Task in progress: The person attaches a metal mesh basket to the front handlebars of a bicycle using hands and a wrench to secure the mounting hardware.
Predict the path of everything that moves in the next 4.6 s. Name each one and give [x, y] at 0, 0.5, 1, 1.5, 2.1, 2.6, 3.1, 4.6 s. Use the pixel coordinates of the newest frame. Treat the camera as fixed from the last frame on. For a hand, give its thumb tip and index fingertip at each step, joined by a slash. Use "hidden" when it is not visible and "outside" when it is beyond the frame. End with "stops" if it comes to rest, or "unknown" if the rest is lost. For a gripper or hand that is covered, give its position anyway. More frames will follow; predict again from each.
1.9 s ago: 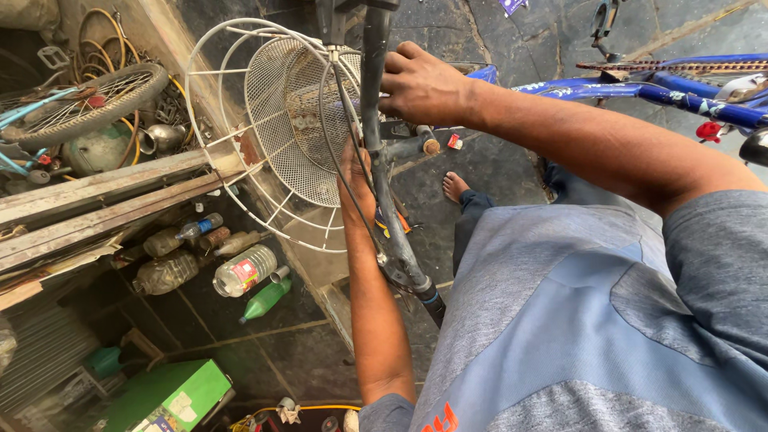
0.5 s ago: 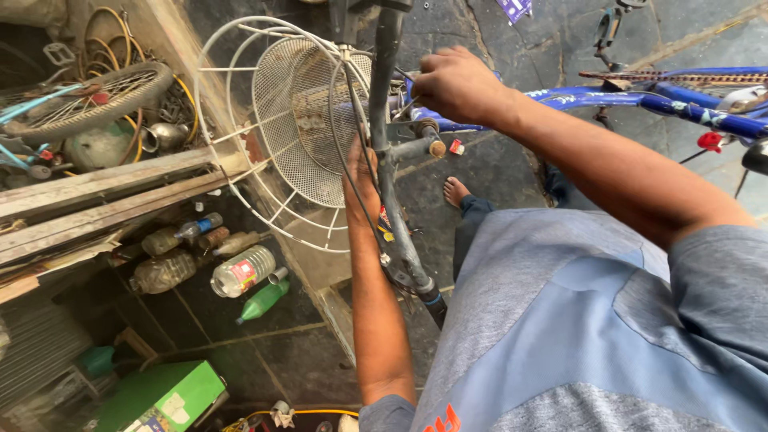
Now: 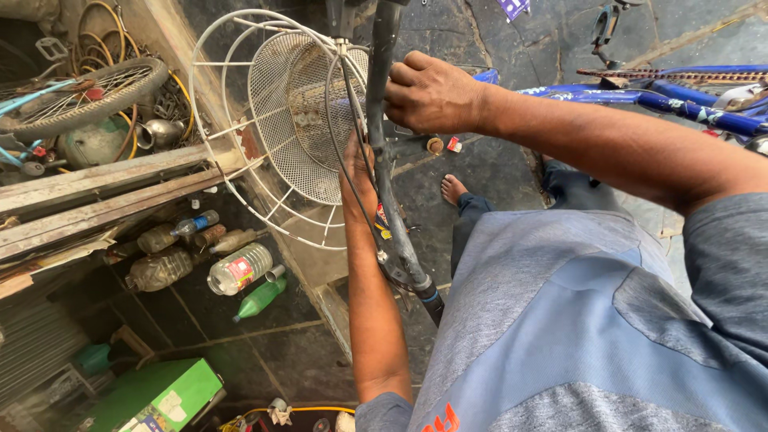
right hand: [405, 111]/[399, 106] [398, 102]/[396, 93] [422, 103]/[423, 100] [409, 112]/[396, 103] [417, 100]/[413, 96] [414, 120]/[409, 116] [413, 106]/[406, 100] [414, 94]/[411, 89]

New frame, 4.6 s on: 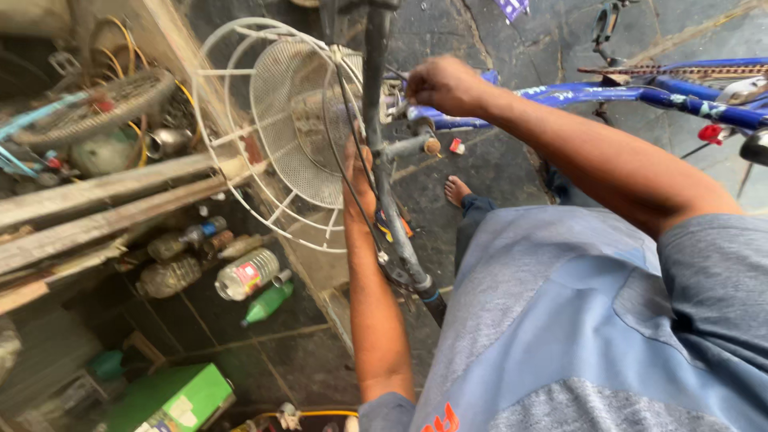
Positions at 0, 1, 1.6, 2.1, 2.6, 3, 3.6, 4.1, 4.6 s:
small steel wrench: [402, 108] [402, 127] [398, 118] [405, 114] [403, 111] [401, 109] [401, 126] [403, 121] [407, 114]
right hand: [413, 103]/[410, 98] [413, 124]/[413, 124] [404, 112]/[408, 107] [419, 110]/[422, 105] [409, 109]/[407, 103] [413, 108]/[415, 99] [411, 125]/[412, 124] [404, 122]/[403, 118] [419, 111]/[418, 103]

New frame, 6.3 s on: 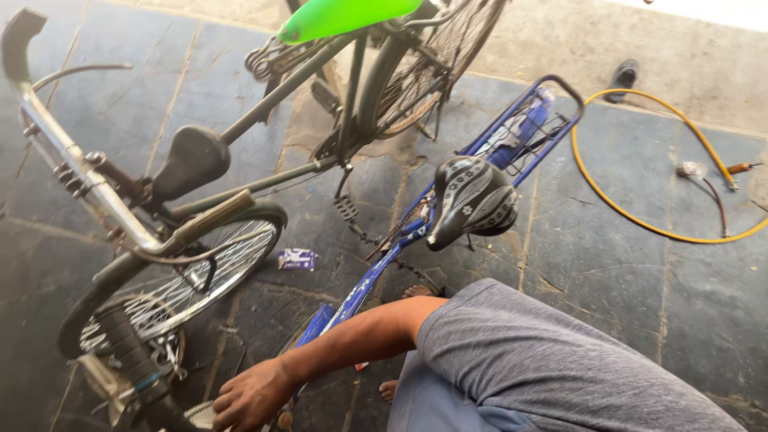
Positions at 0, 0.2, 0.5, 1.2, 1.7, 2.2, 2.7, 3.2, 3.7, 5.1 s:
small steel wrench: hidden hidden hidden [255, 407] [249, 412] [243, 417] [247, 414] [252, 412] hidden hidden
right hand: [251, 429]/[244, 424] [253, 430]/[244, 428] [254, 421]/[249, 417] [264, 397]/[263, 395] [241, 408]/[230, 413] [252, 405]/[251, 403] [237, 417]/[234, 412] [257, 401]/[258, 396] [244, 426]/[232, 429] [243, 408]/[236, 408]

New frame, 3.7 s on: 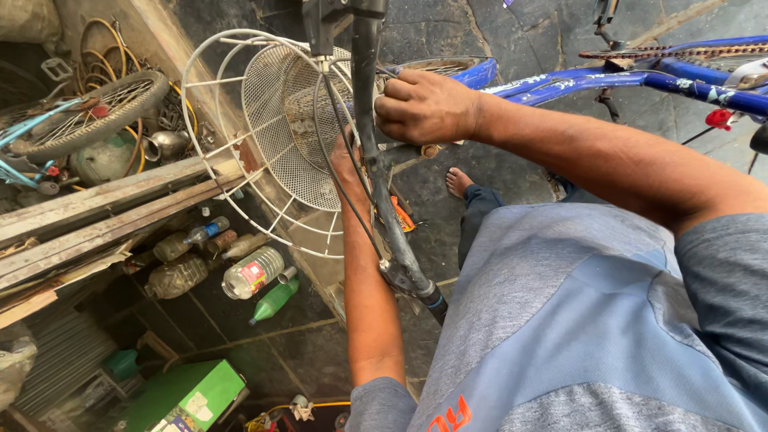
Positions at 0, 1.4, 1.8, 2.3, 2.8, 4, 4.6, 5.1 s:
small steel wrench: hidden hidden hidden hidden hidden [383, 109] [424, 197] [420, 199]
left hand: [364, 135]/[362, 121] [356, 135]/[363, 123] [356, 134]/[364, 126] [351, 133]/[362, 123] [360, 137]/[362, 124] [358, 140]/[357, 123] [363, 163]/[365, 167] [370, 152]/[373, 155]
right hand: [399, 126]/[388, 118] [403, 106]/[398, 99] [402, 115]/[397, 108] [405, 108]/[396, 100] [402, 125]/[387, 118] [400, 101]/[400, 96] [446, 183]/[436, 186] [394, 155]/[386, 155]

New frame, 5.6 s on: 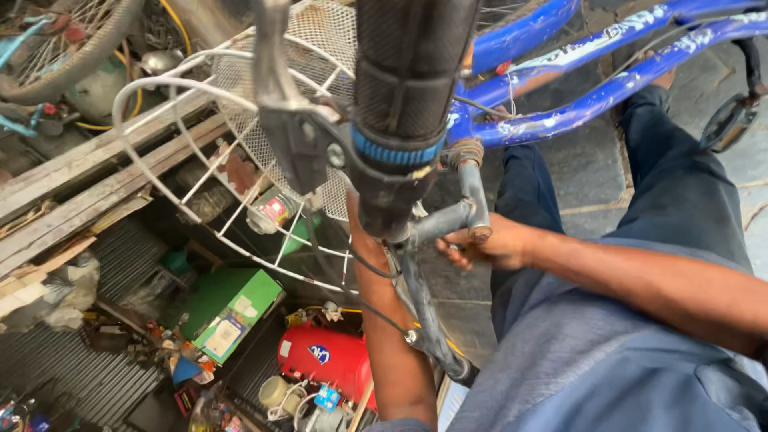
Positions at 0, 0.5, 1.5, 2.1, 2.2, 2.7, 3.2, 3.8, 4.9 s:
small steel wrench: [451, 245] hidden hidden hidden hidden hidden hidden [426, 214] hidden
left hand: [395, 175]/[398, 170] [390, 154]/[394, 148] [386, 167]/[389, 158] [393, 174]/[395, 163] [392, 175]/[395, 162] [382, 177]/[385, 168] [400, 176]/[397, 161] [391, 171]/[393, 158] [410, 176]/[399, 156]
right hand: [443, 242]/[442, 254] [421, 187]/[409, 180] [421, 191]/[424, 197] [414, 187]/[413, 181] [414, 187]/[410, 177] [412, 192]/[416, 201] [417, 185]/[410, 173] [441, 232]/[438, 243] [424, 186]/[419, 175]

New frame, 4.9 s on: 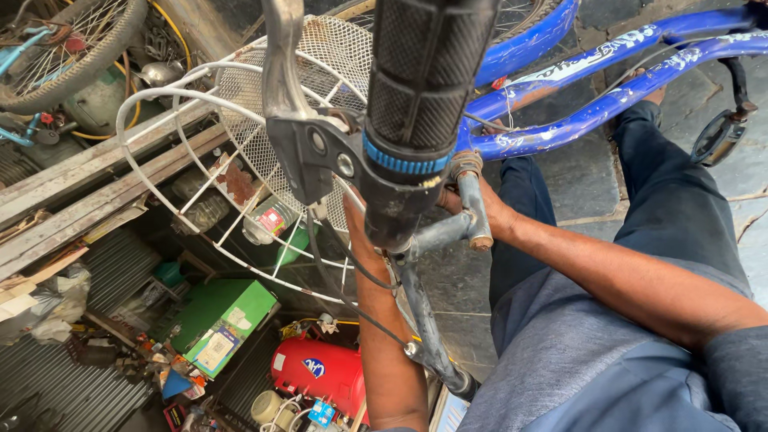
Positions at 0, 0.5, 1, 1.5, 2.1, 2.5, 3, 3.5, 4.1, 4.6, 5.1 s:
left hand: [410, 185]/[399, 165] [396, 190]/[395, 174] [389, 183]/[391, 166] [399, 184]/[396, 171] [400, 187]/[397, 172] [403, 183]/[397, 166] [404, 184]/[396, 165] [396, 187]/[389, 171] [398, 179]/[393, 164] [376, 172]/[380, 159] [381, 172]/[391, 167]
right hand: [423, 196]/[418, 184] [420, 222]/[414, 228] [426, 197]/[431, 205] [422, 196]/[414, 193] [438, 256]/[439, 262] [420, 206]/[409, 190] [409, 204]/[405, 201] [415, 235]/[420, 257] [410, 193]/[399, 192] [440, 220]/[441, 227] [414, 200]/[418, 207]

